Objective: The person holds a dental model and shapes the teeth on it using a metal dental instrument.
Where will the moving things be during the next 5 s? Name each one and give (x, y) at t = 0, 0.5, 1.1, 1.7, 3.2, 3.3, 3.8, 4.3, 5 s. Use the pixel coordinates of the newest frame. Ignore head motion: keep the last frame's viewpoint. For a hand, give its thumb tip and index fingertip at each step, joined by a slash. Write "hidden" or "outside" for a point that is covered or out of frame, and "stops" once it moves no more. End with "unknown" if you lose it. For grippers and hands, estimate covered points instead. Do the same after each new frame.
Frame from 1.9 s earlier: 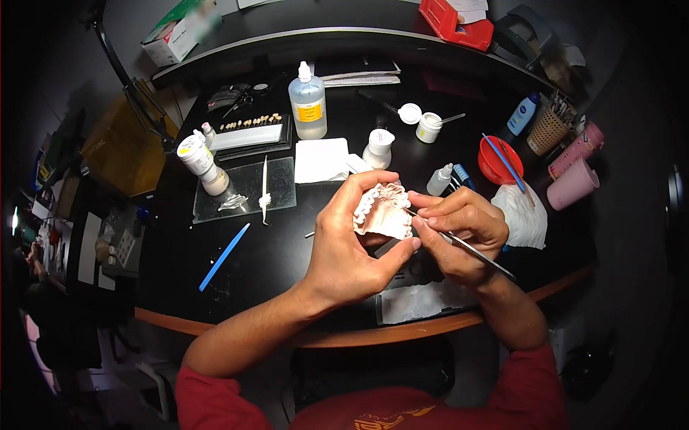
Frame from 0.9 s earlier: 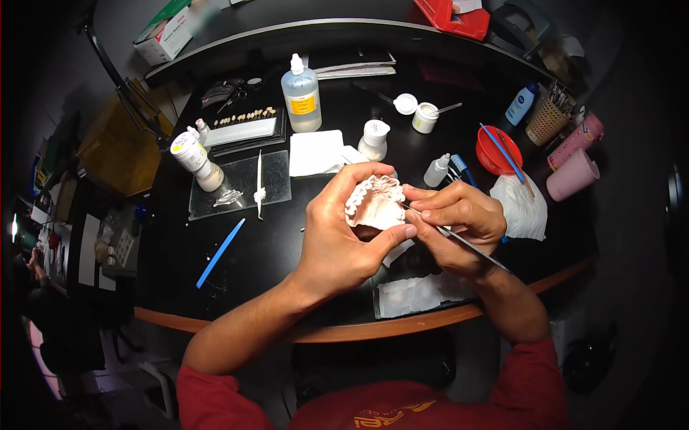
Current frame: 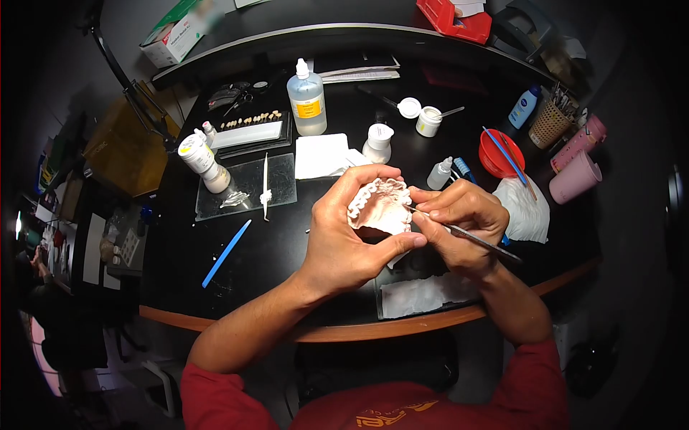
upper-jaw plaster dental model with full palate: (380, 206) (385, 204) (378, 200) (380, 197) (383, 194) (382, 194) (381, 190) stops
left hand: (418, 241)/(397, 174) (401, 227)/(390, 169) (407, 230)/(386, 163) (410, 229)/(375, 162) (410, 231)/(376, 160) (414, 230)/(377, 159) (411, 228)/(379, 153) stops

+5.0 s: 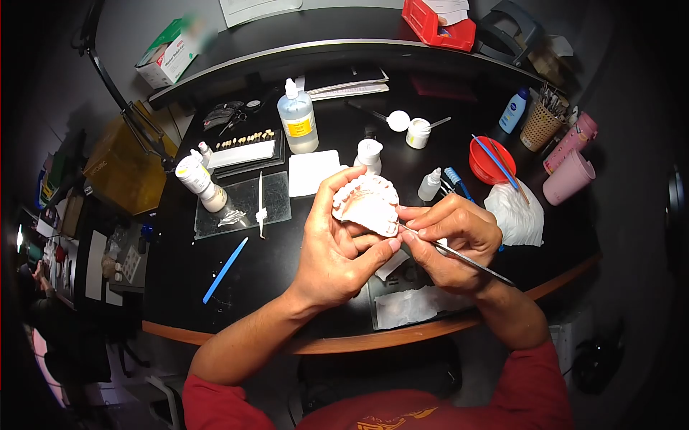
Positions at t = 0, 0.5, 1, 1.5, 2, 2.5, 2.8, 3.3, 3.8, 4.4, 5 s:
flat-handled metal carving scalpel: (455, 254) (445, 271) (445, 269) (447, 267) (445, 270) (442, 274) (440, 276) (438, 280) (446, 266) (443, 269) (436, 280)
right hand: (406, 234)/(421, 236) (406, 239)/(410, 238) (404, 242)/(416, 244) (405, 244)/(409, 243) (403, 247)/(411, 250) (406, 247)/(414, 250) (408, 253)/(412, 252) (410, 265)/(412, 255) (403, 246)/(408, 246) (404, 245)/(410, 247) (408, 263)/(417, 258)

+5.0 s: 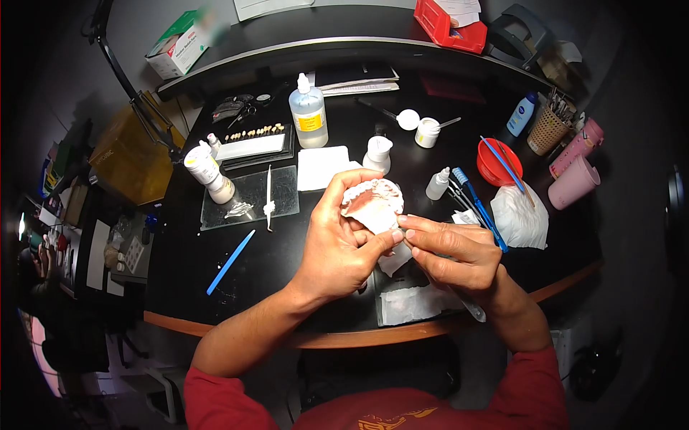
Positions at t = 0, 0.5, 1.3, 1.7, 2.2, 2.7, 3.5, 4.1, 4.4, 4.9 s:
upper-jaw plaster dental model with full palate: (374, 204) (371, 206) (375, 203) (375, 202) (374, 204) (375, 203) (377, 203) (381, 210) (390, 235) (389, 230)
flat-handled metal carving scalpel: (444, 277) (441, 279) (456, 265) (455, 265) (445, 277) (454, 267) (461, 261) (470, 254) (474, 232) (474, 224)
left hand: (398, 233)/(380, 175) (399, 236)/(381, 178) (401, 235)/(382, 172) (399, 234)/(381, 171) (400, 232)/(381, 175) (402, 235)/(382, 177) (405, 240)/(381, 170) (408, 244)/(390, 181) (414, 263)/(391, 201) (392, 258)/(390, 196)
right hand: (417, 259)/(425, 254) (414, 260)/(426, 258) (414, 240)/(422, 244) (415, 242)/(422, 245) (419, 257)/(427, 255) (419, 241)/(423, 243) (419, 237)/(428, 239) (427, 232)/(444, 235) (429, 225)/(446, 225) (431, 219)/(447, 221)

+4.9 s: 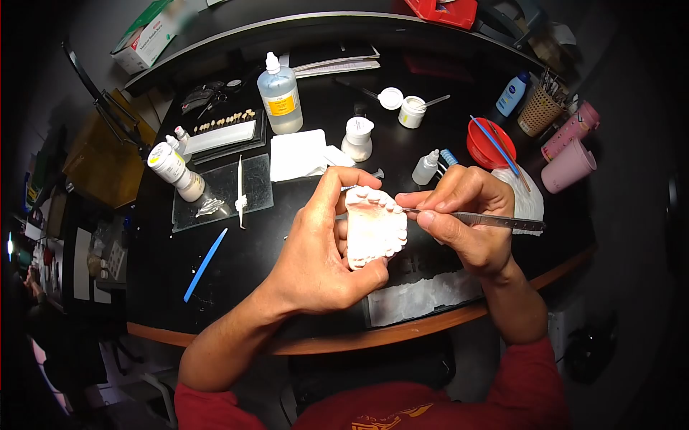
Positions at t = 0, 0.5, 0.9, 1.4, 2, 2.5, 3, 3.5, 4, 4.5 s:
upper-jaw plaster dental model with full palate: (374, 226) (375, 226) (370, 229) (368, 240) (361, 236) (366, 238) (367, 236) (363, 238) (366, 246) (349, 227)
flat-handled metal carving scalpel: (474, 218) (473, 230) (467, 229) (463, 231) (457, 231) (461, 231) (463, 227) (466, 230) (465, 239) (469, 247)
left hand: (377, 258)/(373, 186) (374, 258)/(376, 185) (372, 261)/(378, 195) (404, 272)/(387, 195) (403, 247)/(385, 204) (408, 255)/(389, 198) (404, 255)/(387, 193) (344, 218)/(388, 201) (346, 238)/(387, 196) (303, 182)/(371, 175)
right hand: (423, 213)/(442, 215) (417, 220)/(436, 220) (409, 224)/(430, 223) (407, 231)/(428, 231) (405, 238)/(424, 235) (405, 234)/(422, 231) (407, 229)/(426, 223) (414, 228)/(434, 223) (412, 238)/(431, 235) (416, 234)/(437, 229)

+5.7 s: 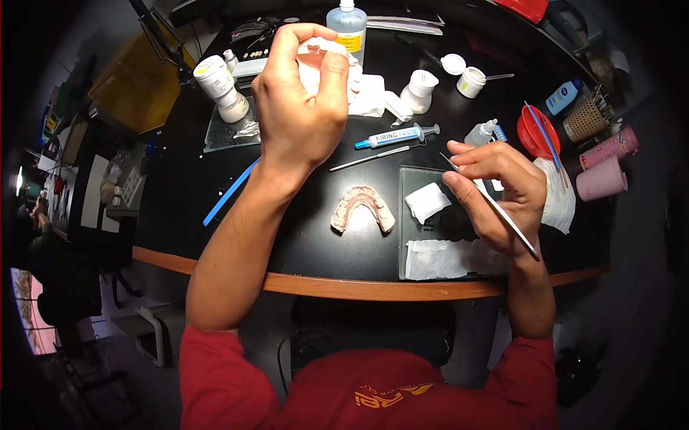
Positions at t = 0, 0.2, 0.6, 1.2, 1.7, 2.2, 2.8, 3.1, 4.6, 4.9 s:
upper-jaw plaster dental model with full palate: (323, 69) (328, 77) (333, 79) (342, 80) (346, 83) (366, 107) (365, 136) (376, 163) (387, 200) (387, 200)
horseshoe-shaped lower-jaw plaster dental model: (363, 206) (363, 206) (363, 206) (363, 206) (363, 206) (363, 206) (359, 217) (384, 217) (386, 123) (384, 118)
flat-handled metal carving scalpel: (491, 203) (483, 204) (514, 236) (467, 333) (444, 345) (479, 326) (386, 235) (428, 241) (522, 168) (496, 157)
left hand: (338, 51)/(333, 36) (341, 59)/(340, 47) (351, 63)/(345, 52) (361, 69)/(357, 57) (368, 73)/(361, 62) (366, 90)/(375, 78) (369, 124)/(359, 107) (369, 154)/(367, 140) (347, 92)/(403, 97) (336, 83)/(391, 99)
right hand: (451, 175)/(463, 173) (443, 180)/(454, 175) (488, 181)/(478, 155) outside outside outside (382, 217)/(396, 213) (409, 211)/(423, 206) (564, 144)/(483, 138) (514, 123)/(453, 132)

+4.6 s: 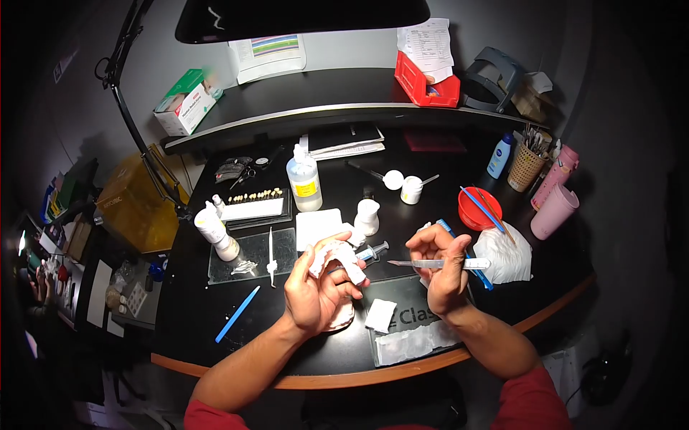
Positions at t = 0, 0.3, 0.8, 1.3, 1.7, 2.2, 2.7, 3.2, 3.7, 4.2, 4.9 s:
horseshoe-shaped lower-jaw plaster dental model: (338, 258) (336, 254) (342, 258) (350, 262) (352, 261) (354, 264) (354, 264) (352, 265) (343, 268) stops
flat-handled metal carving scalpel: (439, 263) (417, 263) (409, 277) (415, 278) (427, 284) (431, 287) (430, 289) (427, 291) (416, 298) stops
left hand: (306, 243)/(347, 234) (298, 237)/(339, 239) (303, 238)/(345, 243) (319, 243)/(353, 244) (372, 296)/(360, 244) (373, 299)/(365, 245) (374, 299)/(365, 244) (379, 295)/(360, 246) (373, 287)/(350, 250) stops
right hand: (466, 233)/(408, 250) (423, 235)/(384, 254) (377, 281)/(368, 270) (380, 281)/(381, 271) (389, 280)/(397, 277) (394, 282)/(403, 282) (393, 284)/(400, 281) (389, 283)/(397, 280) (378, 289)/(388, 286) (380, 290)/(388, 290) (383, 290)/(393, 290)

